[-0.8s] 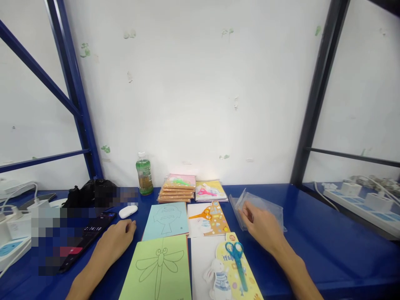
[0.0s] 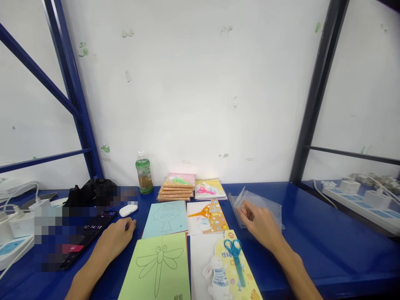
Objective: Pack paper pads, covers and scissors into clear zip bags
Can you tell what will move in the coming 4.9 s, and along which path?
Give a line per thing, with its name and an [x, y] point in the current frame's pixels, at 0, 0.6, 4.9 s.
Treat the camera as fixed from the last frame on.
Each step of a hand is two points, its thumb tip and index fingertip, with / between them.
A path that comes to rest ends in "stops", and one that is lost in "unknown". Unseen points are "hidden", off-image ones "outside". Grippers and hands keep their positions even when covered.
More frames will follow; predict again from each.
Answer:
green paper pad with dragonfly drawing: [157, 267] [157, 267] [192, 250]
yellow rabbit cover: [228, 268] [228, 268] [211, 254]
right hand: [239, 209]/[247, 218] [239, 210]/[247, 218] [216, 261]/[213, 253]

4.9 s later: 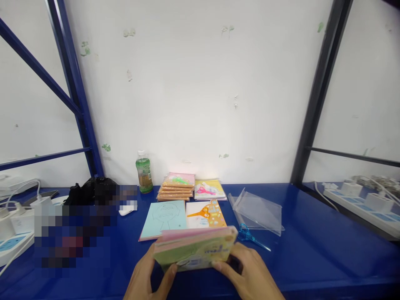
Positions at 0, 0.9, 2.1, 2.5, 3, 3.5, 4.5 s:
green paper pad with dragonfly drawing: [191, 250] [196, 233] [180, 224] [177, 222] [174, 221] [169, 216] [173, 218]
yellow rabbit cover: [209, 254] [210, 238] [195, 226] [194, 224] [192, 223] [188, 219] [192, 220]
clear zip bag: [259, 211] [259, 211] [256, 217] [250, 213] [246, 213] [245, 213] [220, 217]
right hand: [214, 261]/[211, 253] [251, 213]/[251, 217] [281, 213]/[280, 220] [268, 204]/[264, 206] [265, 207]/[256, 204] [263, 206]/[250, 202] [236, 214]/[231, 215]

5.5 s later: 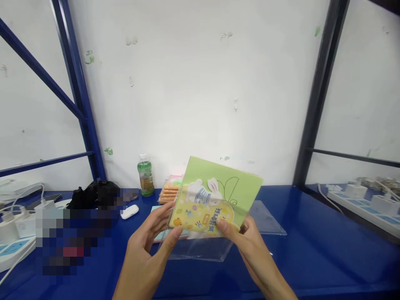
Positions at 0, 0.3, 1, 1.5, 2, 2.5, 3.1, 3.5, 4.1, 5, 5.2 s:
green paper pad with dragonfly drawing: [217, 197] [206, 219] [201, 245] [199, 244] [197, 243] [198, 242] [198, 245] [197, 248] [196, 248] [186, 180] [188, 181]
yellow rabbit cover: [203, 213] [199, 234] [199, 256] [197, 256] [197, 256] [199, 256] [198, 256] [197, 259] [196, 260] [186, 183] [188, 183]
blue scissors: hidden hidden hidden [253, 243] [240, 222] [208, 227] [196, 257] [196, 260] [195, 261] [187, 182] [188, 182]
clear zip bag: [203, 231] [206, 221] [201, 244] [199, 243] [197, 242] [198, 242] [198, 243] [197, 246] [196, 246] [186, 180] [188, 181]
left hand: [178, 221]/[173, 202] [175, 222]/[173, 207] [185, 219]/[182, 218] [182, 216]/[180, 219] [186, 222]/[182, 217] [190, 229]/[185, 215] [183, 224]/[182, 219] [179, 227]/[170, 236] [177, 227]/[161, 240] [162, 228]/[160, 214] [161, 227]/[160, 214]
right hand: [220, 216]/[210, 205] [216, 218]/[208, 207] [213, 245]/[206, 229] [261, 250]/[264, 250] [247, 221]/[248, 229] [224, 224]/[219, 227] [220, 225]/[219, 203] [220, 232]/[220, 233] [214, 222]/[217, 220] [196, 185]/[199, 183] [198, 187]/[201, 183]

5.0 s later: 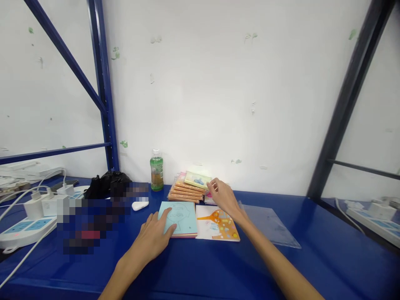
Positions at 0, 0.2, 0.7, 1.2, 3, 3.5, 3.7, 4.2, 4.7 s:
light blue paper pad: [178, 218] [178, 218] [178, 218] [180, 218] [170, 267] [165, 281] [176, 267] [186, 248] [173, 237]
right hand: [207, 185]/[210, 184] [208, 187]/[211, 184] [203, 187]/[204, 183] [205, 197]/[208, 195] [155, 238]/[164, 225] [158, 263]/[166, 246] [181, 243]/[188, 218] [194, 279]/[189, 231] [227, 222]/[235, 236]

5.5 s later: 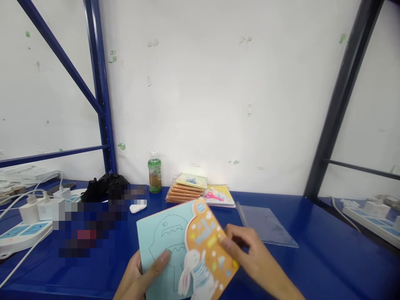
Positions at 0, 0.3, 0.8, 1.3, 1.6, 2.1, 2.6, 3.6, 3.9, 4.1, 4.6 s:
light blue paper pad: [172, 250] [177, 251] [182, 255] [182, 253] [181, 231] [198, 228] [190, 223] [192, 217] [202, 204] [196, 244] [186, 242]
orange rabbit cover: [209, 254] [198, 252] [201, 258] [201, 258] [200, 235] [214, 234] [207, 228] [208, 222] [202, 226] [194, 260] [184, 254]
clear zip bag: [266, 225] [266, 225] [266, 225] [266, 225] [260, 222] [276, 217] [263, 217] [214, 242] [209, 250] [199, 245] [188, 240]
left hand: [168, 246]/[167, 233] [173, 250]/[168, 234] [187, 259]/[176, 244] [188, 254]/[184, 240] [190, 229]/[183, 223] [204, 226]/[196, 216] [194, 217]/[188, 208] [182, 226]/[159, 191] [194, 221]/[183, 202] [188, 218]/[180, 205] [180, 208]/[174, 206]
right hand: [219, 237]/[234, 256] [205, 257]/[201, 243] [207, 267]/[202, 257] [279, 214]/[285, 231] [273, 222]/[283, 234] [297, 227]/[312, 250] [288, 220]/[299, 229] [220, 238]/[218, 235] [221, 227]/[210, 221] [208, 228]/[201, 224] [207, 245]/[199, 240]

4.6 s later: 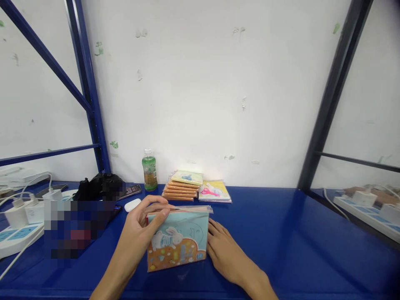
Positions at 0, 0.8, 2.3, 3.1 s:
light blue paper pad: [178, 239] [189, 241] [201, 242] [199, 244]
orange rabbit cover: [176, 251] [187, 254] [201, 253] [197, 258]
orange scissors: hidden [229, 227] [207, 251] [205, 253]
clear zip bag: [179, 238] [189, 239] [202, 239] [199, 242]
left hand: [172, 205]/[166, 204] [181, 211]/[178, 209] [196, 234]/[189, 209] [185, 223]/[173, 237]
right hand: [202, 240]/[194, 236] [236, 225]/[236, 219] [232, 229]/[223, 218] [222, 216]/[233, 219]

